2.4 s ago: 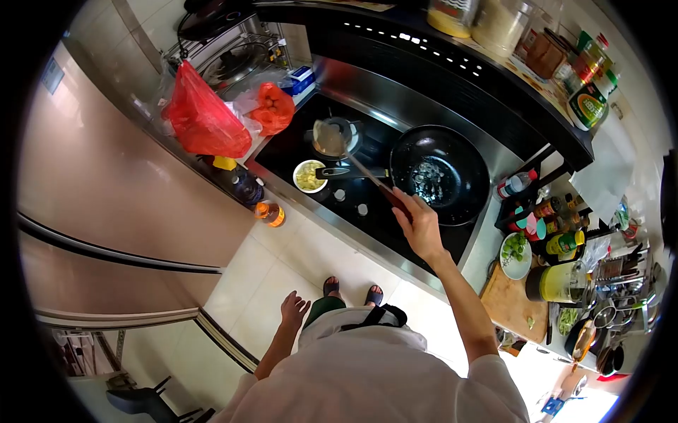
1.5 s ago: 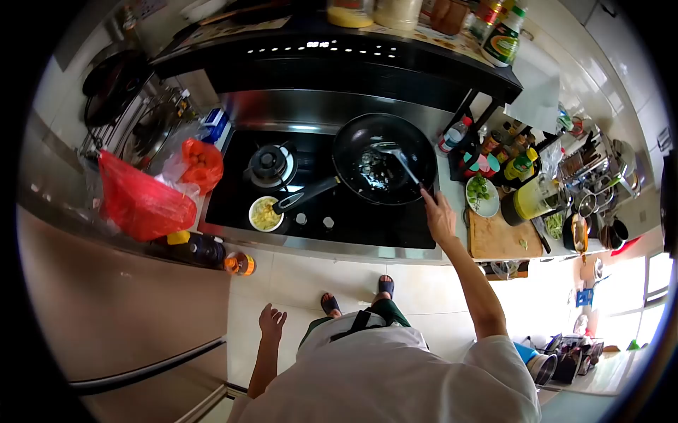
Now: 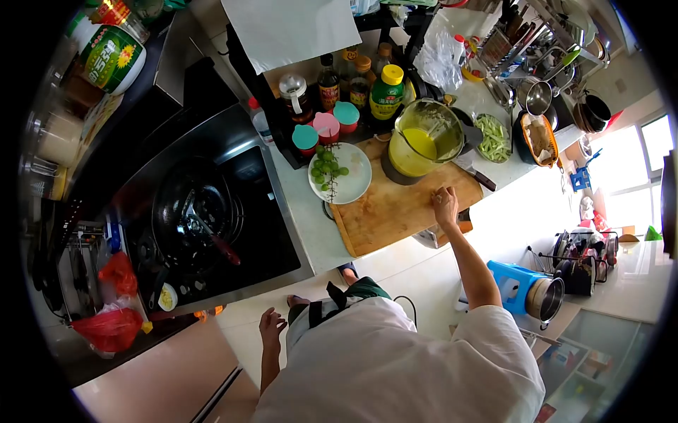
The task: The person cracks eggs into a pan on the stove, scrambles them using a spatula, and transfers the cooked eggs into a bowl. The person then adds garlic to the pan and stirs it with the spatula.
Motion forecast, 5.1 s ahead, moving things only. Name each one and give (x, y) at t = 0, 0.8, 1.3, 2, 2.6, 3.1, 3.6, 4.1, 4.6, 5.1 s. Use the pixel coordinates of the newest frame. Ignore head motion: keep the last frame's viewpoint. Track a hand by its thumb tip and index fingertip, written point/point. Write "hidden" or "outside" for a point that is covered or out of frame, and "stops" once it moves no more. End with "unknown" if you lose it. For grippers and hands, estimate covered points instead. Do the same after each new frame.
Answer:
metal spatula with dark red handle: (210, 235) (210, 235) (210, 235) (210, 235) (210, 235) (200, 236) (198, 243) (192, 237) (197, 240) (201, 237)
chopped garlic pieces: (438, 192) (277, 210) (179, 222) (189, 229) stops
left hand: (275, 314)/(274, 308) (274, 307)/(273, 299) (258, 339)/(257, 333) (287, 323)/(286, 316) (297, 303)/(312, 294) (177, 283)/(190, 269) (166, 312)/(168, 301) (270, 357)/(274, 355) (277, 359)/(280, 357) (305, 367)/(304, 367)
right hand: (434, 197)/(438, 193) (253, 219)/(254, 213) (179, 221)/(180, 216) (429, 199)/(432, 196) (343, 271)/(337, 269) (226, 273)/(210, 249) (226, 268)/(207, 253) (213, 260)/(195, 252) (212, 265)/(200, 254) (217, 259)/(205, 248)

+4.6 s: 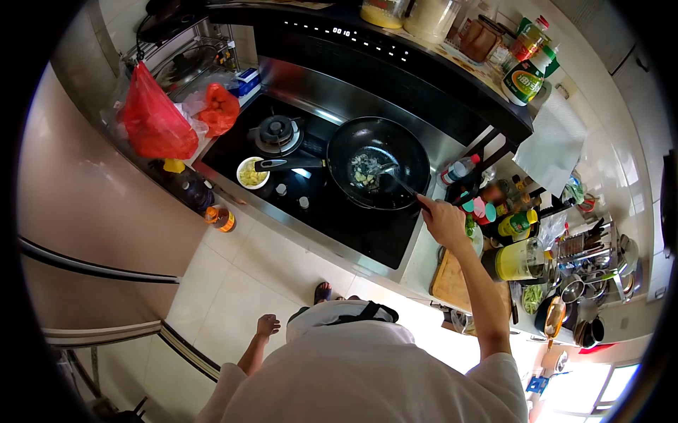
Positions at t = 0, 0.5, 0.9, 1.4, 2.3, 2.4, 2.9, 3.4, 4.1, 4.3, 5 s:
metal spatula with dark red handle: (404, 185) (404, 187) (408, 178) (392, 181) (399, 186) (398, 176) (390, 179) (408, 187) (428, 191) (418, 183) (393, 162)
left hand: (275, 316)/(277, 317) (289, 342)/(288, 342) (284, 344)/(284, 344) (268, 331)/(268, 327) (254, 310)/(255, 309) (254, 312)/(256, 311) (253, 317)/(254, 316) (256, 316)/(257, 315) (254, 321)/(256, 319) stops
right hand: (425, 212)/(420, 197) (425, 212)/(421, 197) (425, 204)/(421, 190) (403, 191)/(400, 177) (415, 209)/(413, 194) (409, 199)/(408, 185) (402, 187)/(399, 173) (429, 208)/(425, 197) (453, 208)/(448, 199) (441, 198)/(437, 189) (405, 170)/(403, 159)

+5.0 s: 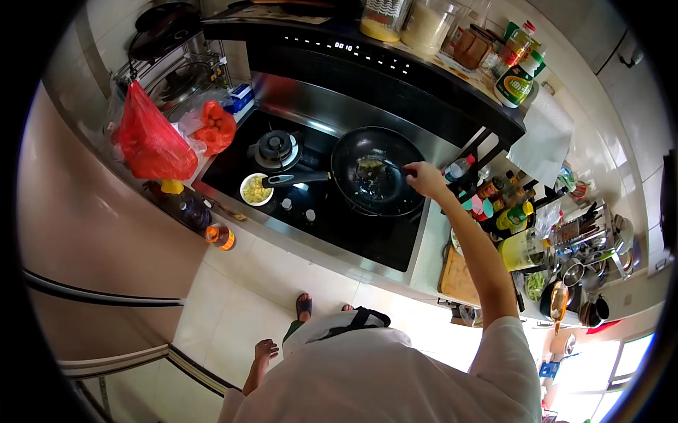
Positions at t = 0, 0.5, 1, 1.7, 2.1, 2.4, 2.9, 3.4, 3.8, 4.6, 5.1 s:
metal spatula with dark red handle: (396, 169) (404, 171) (400, 176) (395, 189) (415, 188) (421, 171) (403, 176) (418, 199) (411, 190) (407, 190) (396, 207)
left hand: (271, 339)/(272, 338) (273, 338)/(274, 336) (270, 332)/(271, 330) (269, 327)/(270, 326) (272, 334)/(274, 333) (268, 334)/(269, 333) (268, 336)/(270, 335) (267, 334)/(269, 333) (255, 320)/(255, 318) (249, 305)/(249, 305) (318, 313)/(315, 312)
right hand: (410, 176)/(406, 166) (421, 176)/(421, 172) (421, 185)/(415, 174) (423, 200)/(411, 192) (441, 202)/(436, 191) (438, 185)/(438, 183) (416, 190)/(415, 176) (445, 215)/(438, 204) (423, 209)/(422, 195) (413, 215)/(417, 200) (490, 270)/(484, 267)

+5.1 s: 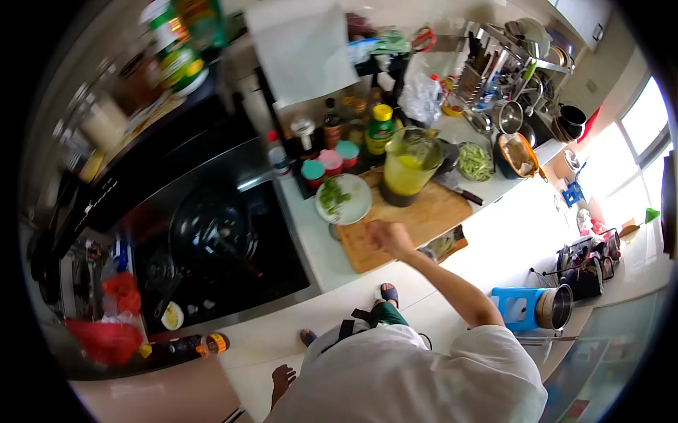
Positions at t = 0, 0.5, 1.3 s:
plate of sliced green vegetables: (474, 162) (473, 161) (492, 177)
left hand: (285, 364)/(285, 363) (338, 353)/(334, 350) (342, 329)/(341, 329)
right hand: (375, 226)/(370, 225) (482, 178)/(477, 182) (508, 192)/(503, 196)

